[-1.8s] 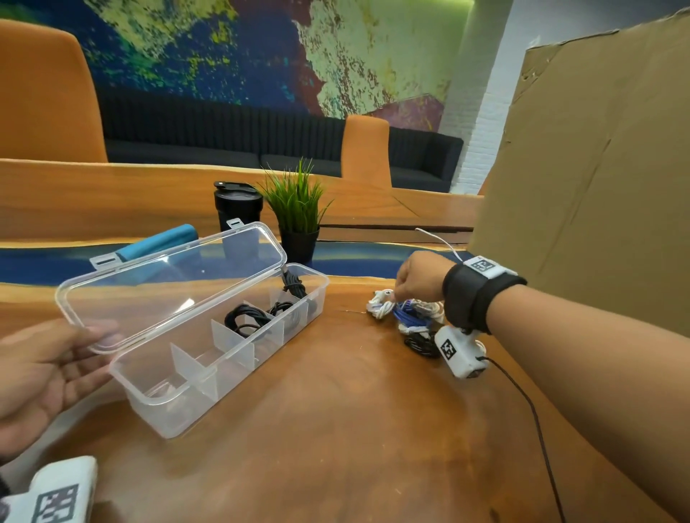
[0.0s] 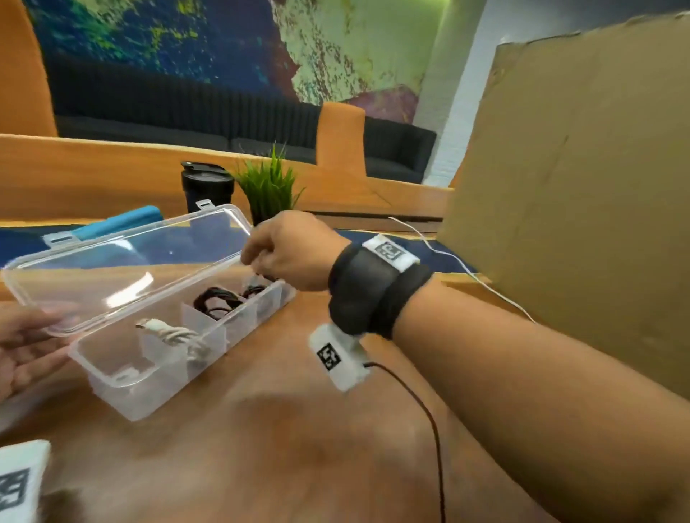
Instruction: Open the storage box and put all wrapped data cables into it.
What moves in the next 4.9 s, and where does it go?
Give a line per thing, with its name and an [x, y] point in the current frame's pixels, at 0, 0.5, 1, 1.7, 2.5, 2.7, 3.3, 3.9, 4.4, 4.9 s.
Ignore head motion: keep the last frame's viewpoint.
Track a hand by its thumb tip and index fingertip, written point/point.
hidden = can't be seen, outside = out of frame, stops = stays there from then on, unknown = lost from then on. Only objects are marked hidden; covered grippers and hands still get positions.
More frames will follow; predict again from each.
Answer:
black USB cable: hidden hidden [362, 287] [274, 258] [266, 269] stops
blue network cable: [378, 298] [378, 298] [378, 298] [378, 298] [378, 298] [378, 297] [361, 282] [327, 242] [111, 346] [108, 371]

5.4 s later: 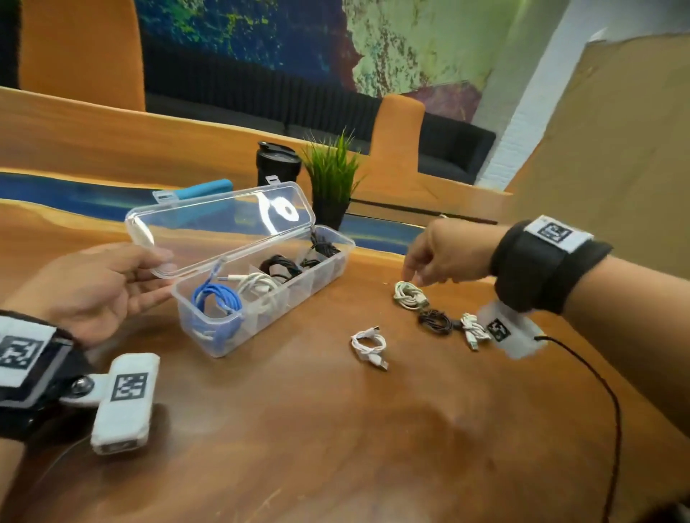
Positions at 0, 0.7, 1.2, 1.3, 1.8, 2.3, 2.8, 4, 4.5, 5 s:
small white cable coil: [369, 346] [286, 254] [204, 308] [206, 312] [200, 299] stops
beige coiled cable: [410, 295] [410, 295] [405, 295] [404, 295] [400, 294] [399, 299] [368, 272] [241, 277] [246, 284] [246, 284]
dark brown coiled cable: [436, 321] [436, 321] [436, 321] [436, 321] [436, 321] [436, 321] [436, 321] [436, 321] [436, 321] [397, 304]
right hand: [413, 277]/[405, 278] [292, 254]/[299, 241] [198, 294]/[199, 299] [210, 291]/[195, 293] [409, 312]/[409, 301] [398, 279]/[398, 286] [370, 272]/[381, 273] [245, 283]/[249, 274] [410, 227]/[400, 228] [399, 312]/[400, 309]

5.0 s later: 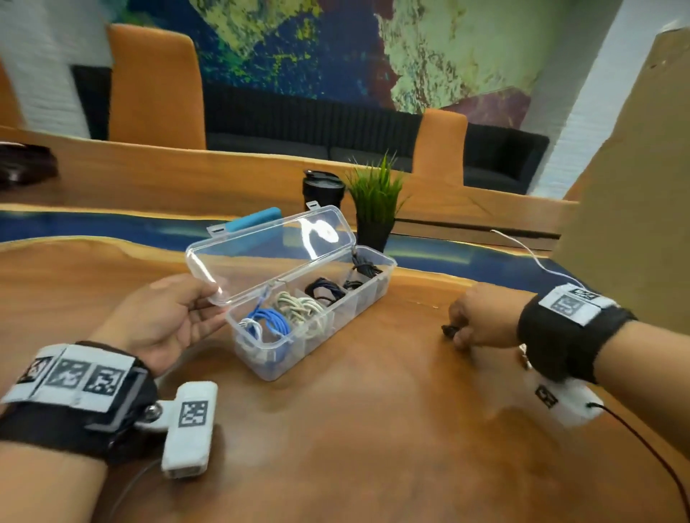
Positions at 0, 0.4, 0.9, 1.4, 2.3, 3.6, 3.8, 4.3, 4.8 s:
clear plastic storage box: [300, 295] [297, 297] [300, 298] [295, 296] [296, 299] [369, 321] [374, 335] [375, 350] [378, 352]
dark brown coiled cable: [453, 332] [333, 261] [366, 333] stops
white bundled USB cable: [525, 354] [525, 354] [525, 354] [531, 366] [349, 286] [413, 348] stops
left hand: [214, 285]/[226, 280] [220, 286]/[229, 284] [214, 280]/[223, 282] [210, 286]/[217, 279] [220, 286]/[221, 279] [296, 253]/[308, 216] [292, 286]/[309, 255] [268, 352]/[311, 328] [305, 346]/[315, 322]
right hand: [455, 340]/[456, 337] [340, 257]/[337, 254] [402, 248]/[394, 250] [501, 358]/[505, 349] [356, 275]/[347, 276] [450, 296]/[449, 237] [463, 323]/[457, 283] [484, 368]/[435, 340] [456, 364]/[449, 345]

